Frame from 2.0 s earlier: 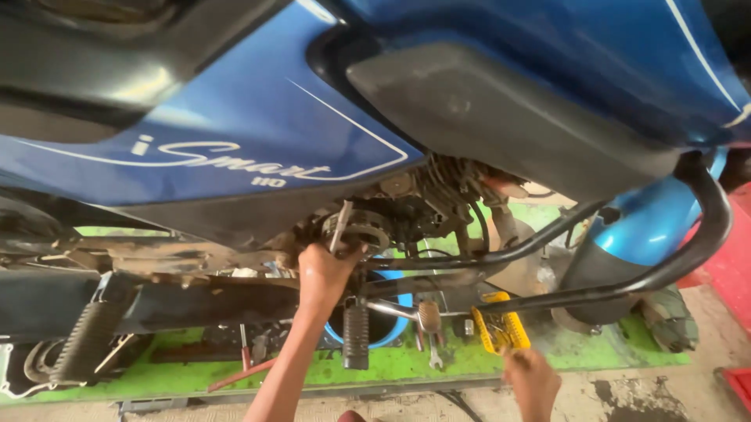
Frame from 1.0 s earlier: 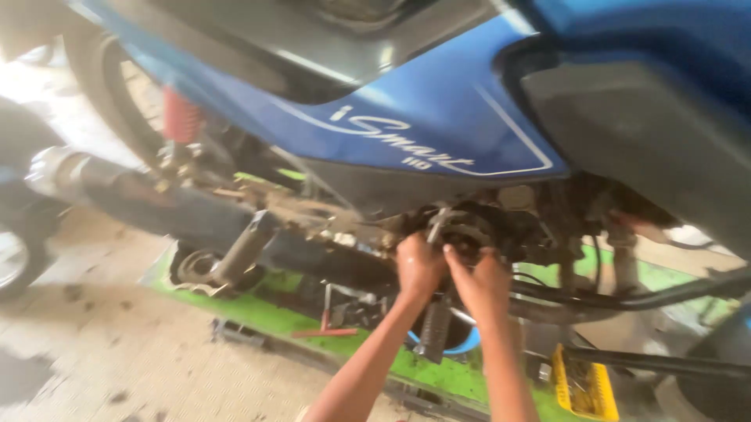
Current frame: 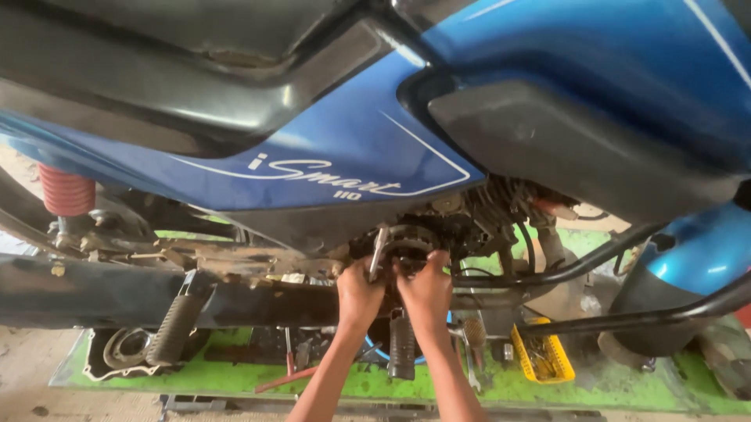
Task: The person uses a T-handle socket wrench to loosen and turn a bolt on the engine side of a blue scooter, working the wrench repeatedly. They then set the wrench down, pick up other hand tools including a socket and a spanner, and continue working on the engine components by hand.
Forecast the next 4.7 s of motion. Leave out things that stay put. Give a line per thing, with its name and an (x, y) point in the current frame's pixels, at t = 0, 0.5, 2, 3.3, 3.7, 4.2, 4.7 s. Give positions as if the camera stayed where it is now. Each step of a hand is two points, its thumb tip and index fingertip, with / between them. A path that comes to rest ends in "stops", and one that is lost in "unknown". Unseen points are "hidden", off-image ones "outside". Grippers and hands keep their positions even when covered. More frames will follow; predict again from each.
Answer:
T-handle socket wrench: (375, 263) (372, 268) (125, 387) (307, 414) (341, 318) (349, 319) (356, 283)
silver clutch lifter plate: (407, 263) (405, 269) (127, 353) (129, 347) stops
left hand: (384, 271)/(380, 254) (379, 277)/(378, 262) (145, 354)/(144, 363) (331, 396)/(332, 395) (353, 290)/(372, 321) (363, 296)/(367, 327) (375, 279)/(373, 278)
right hand: (396, 258)/(429, 254) (398, 267)/(427, 261) (387, 410)/(396, 365) (411, 261)/(415, 261) (402, 257)/(413, 259) (398, 253)/(411, 256) (406, 270)/(410, 269)

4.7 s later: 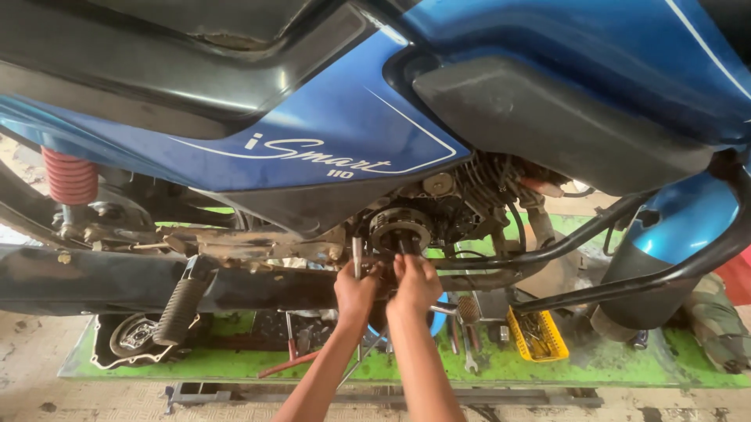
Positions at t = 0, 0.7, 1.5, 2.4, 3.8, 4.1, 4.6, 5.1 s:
T-handle socket wrench: (358, 270) (367, 256) (356, 274) (442, 361) (314, 370) (310, 414) outside (289, 412)
left hand: (376, 266)/(375, 265) (393, 239)/(383, 249) (377, 260)/(372, 269) (467, 362)/(446, 358) (314, 341)/(332, 354) (326, 385)/(335, 411) (290, 402)/outside (307, 385)/(315, 414)
right hand: (407, 257)/(411, 256) (556, 340)/(561, 340) (406, 261)/(402, 266) (488, 356)/(464, 344) unknown

